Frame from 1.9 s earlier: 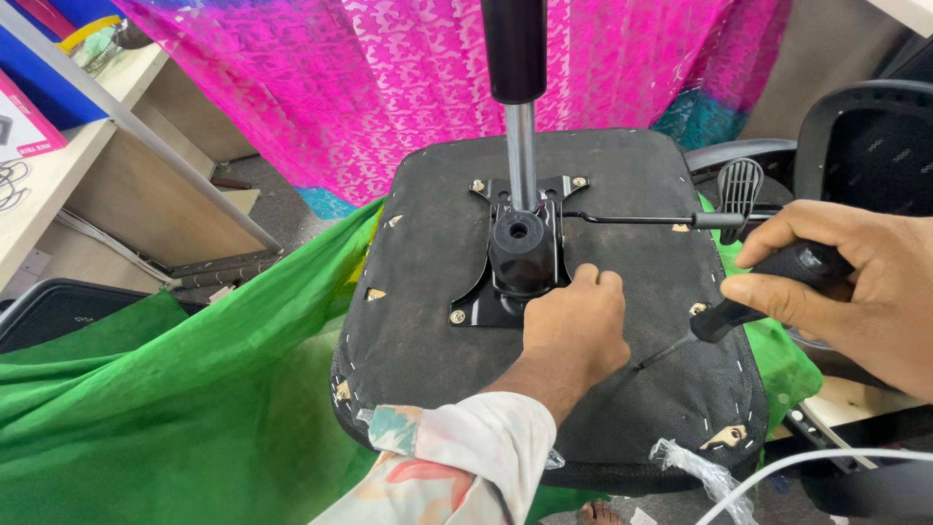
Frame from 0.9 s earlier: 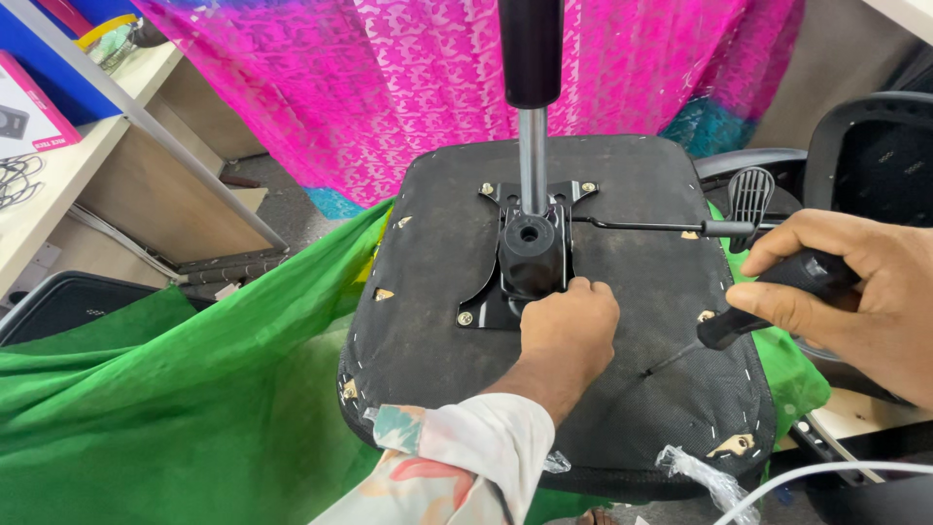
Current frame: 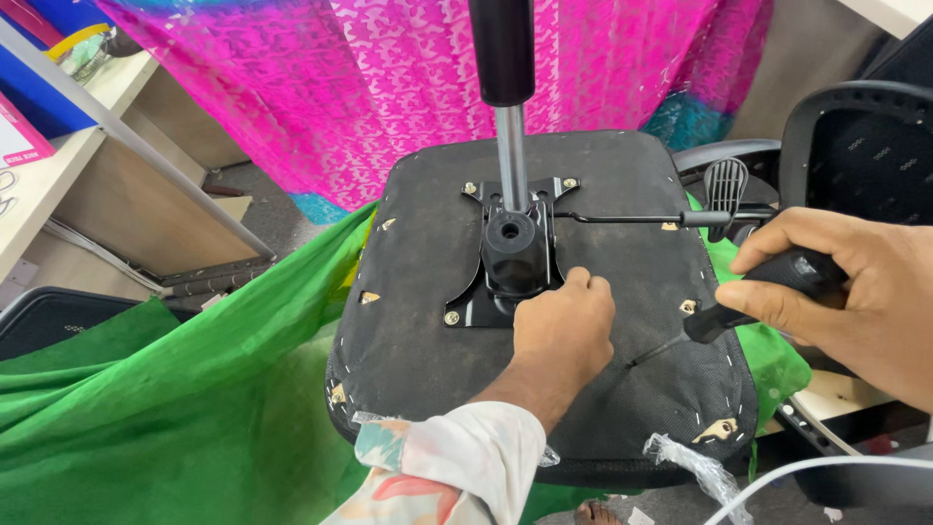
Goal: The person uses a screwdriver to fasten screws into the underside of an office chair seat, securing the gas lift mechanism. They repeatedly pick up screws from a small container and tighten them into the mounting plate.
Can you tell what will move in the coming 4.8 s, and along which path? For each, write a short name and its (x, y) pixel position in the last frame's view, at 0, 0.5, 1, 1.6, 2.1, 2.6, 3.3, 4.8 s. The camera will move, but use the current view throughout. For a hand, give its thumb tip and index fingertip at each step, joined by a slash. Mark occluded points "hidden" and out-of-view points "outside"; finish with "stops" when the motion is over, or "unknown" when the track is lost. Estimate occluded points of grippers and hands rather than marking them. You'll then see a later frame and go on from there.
left hand: (592, 337)/(586, 310) (594, 325)/(595, 302) (599, 329)/(595, 297) (591, 328)/(581, 297) (590, 325)/(578, 294) (601, 339)/(609, 330) (597, 331)/(600, 314) (597, 344)/(592, 310)

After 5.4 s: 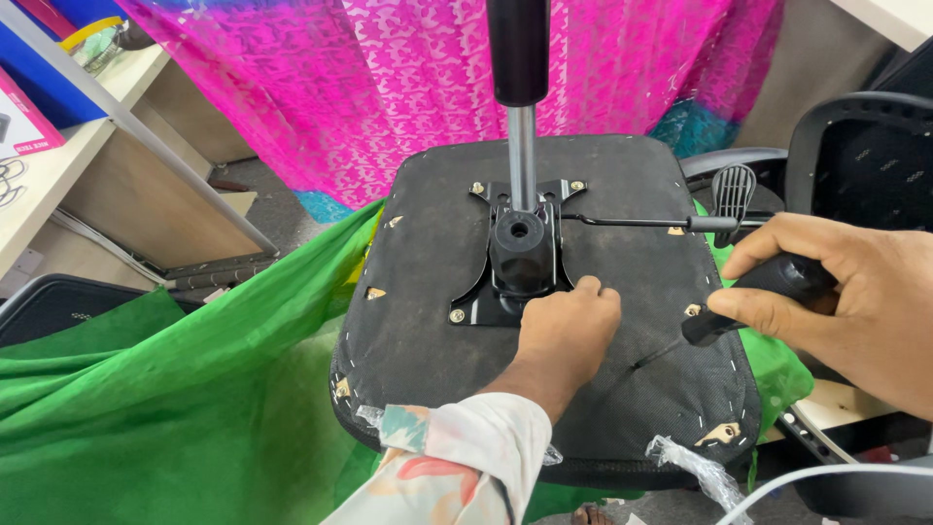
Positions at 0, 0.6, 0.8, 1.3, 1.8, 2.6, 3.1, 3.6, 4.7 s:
black-handled screwdriver: (732, 309) (735, 307) (733, 309) (732, 310) (734, 310) (732, 314) (728, 311) (728, 317) (724, 201)
right hand: (712, 307)/(745, 288) (722, 309)/(745, 289) (715, 305)/(745, 288) (714, 305)/(746, 287) (713, 307)/(743, 285) (707, 317)/(742, 296) (711, 314)/(740, 289) (704, 322)/(728, 293) (758, 174)/(765, 117)

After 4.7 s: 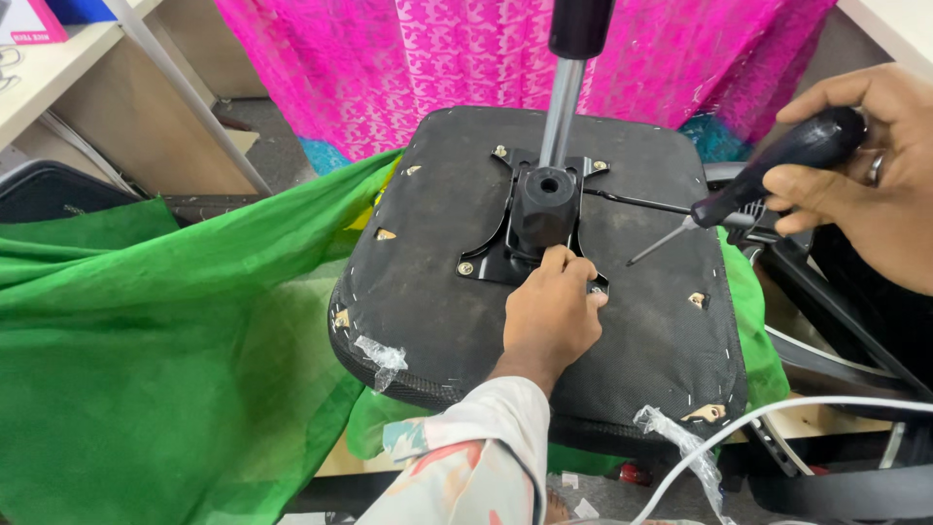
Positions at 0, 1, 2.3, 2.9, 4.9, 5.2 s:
black-handled screwdriver: (744, 190) (669, 212) (691, 208) (694, 196) (703, 223) (674, 249)
left hand: (601, 298)/(590, 280) (600, 290)/(598, 284) (588, 297)/(603, 281) (610, 282)/(608, 274) (621, 284)/(622, 273) (630, 291)/(626, 290)
right hand: (782, 167)/(799, 111) (706, 197)/(678, 164) (724, 152)/(746, 156) (732, 183)/(693, 160) (710, 237)/(692, 214) (669, 244)/(667, 233)

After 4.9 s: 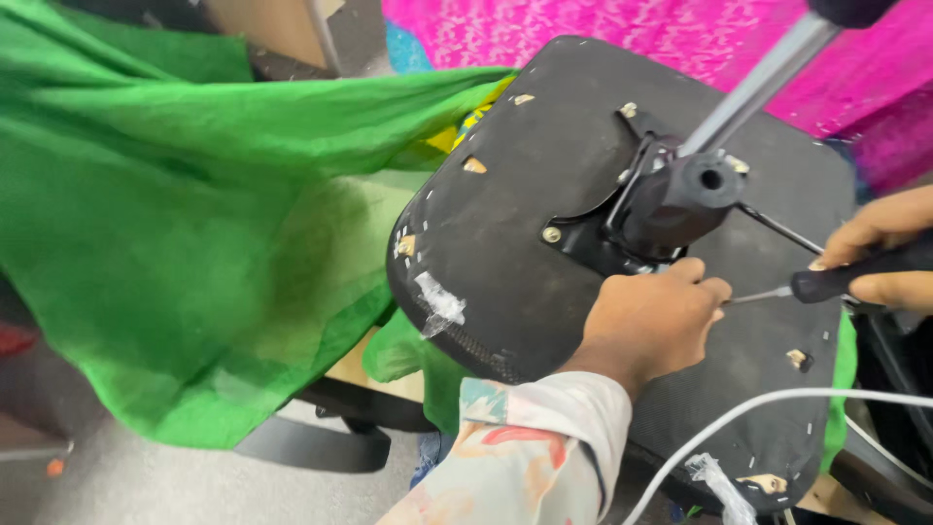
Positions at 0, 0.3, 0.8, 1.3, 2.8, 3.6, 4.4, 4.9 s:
black-handled screwdriver: (838, 280) (826, 311) (880, 321) (863, 286) (837, 377) outside hidden hidden
left hand: (713, 317)/(716, 304) (718, 328)/(712, 324) (711, 333)/(702, 329) (714, 332)/(703, 322) (700, 341)/(713, 340) outside outside outside
right hand: (842, 300)/(826, 265) (824, 303)/(822, 287) (868, 349)/(870, 299) (890, 312)/(875, 263) (844, 403)/(871, 395) outside outside outside

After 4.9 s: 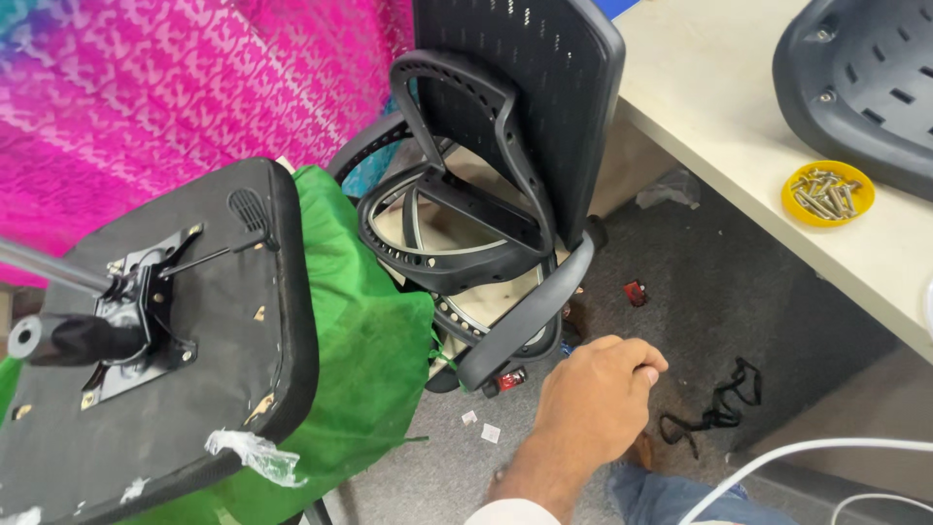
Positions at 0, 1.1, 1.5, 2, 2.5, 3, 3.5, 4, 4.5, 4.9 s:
black-handled screwdriver: hidden (419, 503) (450, 419) (463, 334) (436, 311) (412, 324) (480, 287) (474, 259) (364, 253) (293, 272)
small metal screw: hidden hidden (259, 488) (272, 441) (284, 401) (294, 367) stops
left hand: (651, 373)/(660, 371) outside (248, 494)/(255, 486) (297, 375)/(294, 365) (316, 364)/(312, 362) (295, 380)/(299, 357) (300, 377)/(300, 364) (294, 374)/(295, 363) stops
right hand: (849, 317)/(842, 325) outside/(419, 511) (438, 447)/(446, 429) (454, 361)/(462, 350) (428, 340)/(433, 327) (406, 355)/(410, 330) (519, 306)/(480, 271) (507, 255)/(473, 247) (388, 227)/(348, 208) (283, 256)/(270, 231)

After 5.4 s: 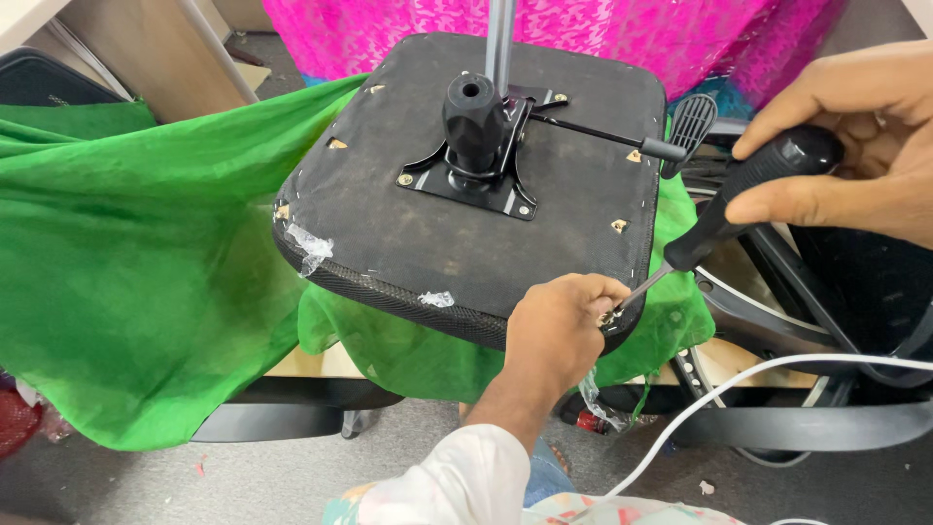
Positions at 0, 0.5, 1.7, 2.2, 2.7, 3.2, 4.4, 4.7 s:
black-handled screwdriver: (720, 222) (703, 226) (699, 222) (698, 233) (693, 239) (686, 238) (683, 226) (693, 225)
small metal screw: (608, 316) hidden hidden hidden (584, 314) hidden hidden hidden
left hand: (610, 302)/(626, 292) (627, 299)/(638, 288) (627, 303)/(630, 290) (633, 301)/(625, 287) (632, 309)/(625, 288) (632, 304)/(635, 282) (649, 287)/(648, 255) (649, 278)/(646, 261)
right hand: (749, 205)/(739, 156) (758, 207)/(716, 166) (779, 201)/(741, 162) (761, 197)/(740, 156) (725, 216)/(717, 170) (755, 194)/(743, 148) (766, 167)/(742, 132) (791, 173)/(760, 131)

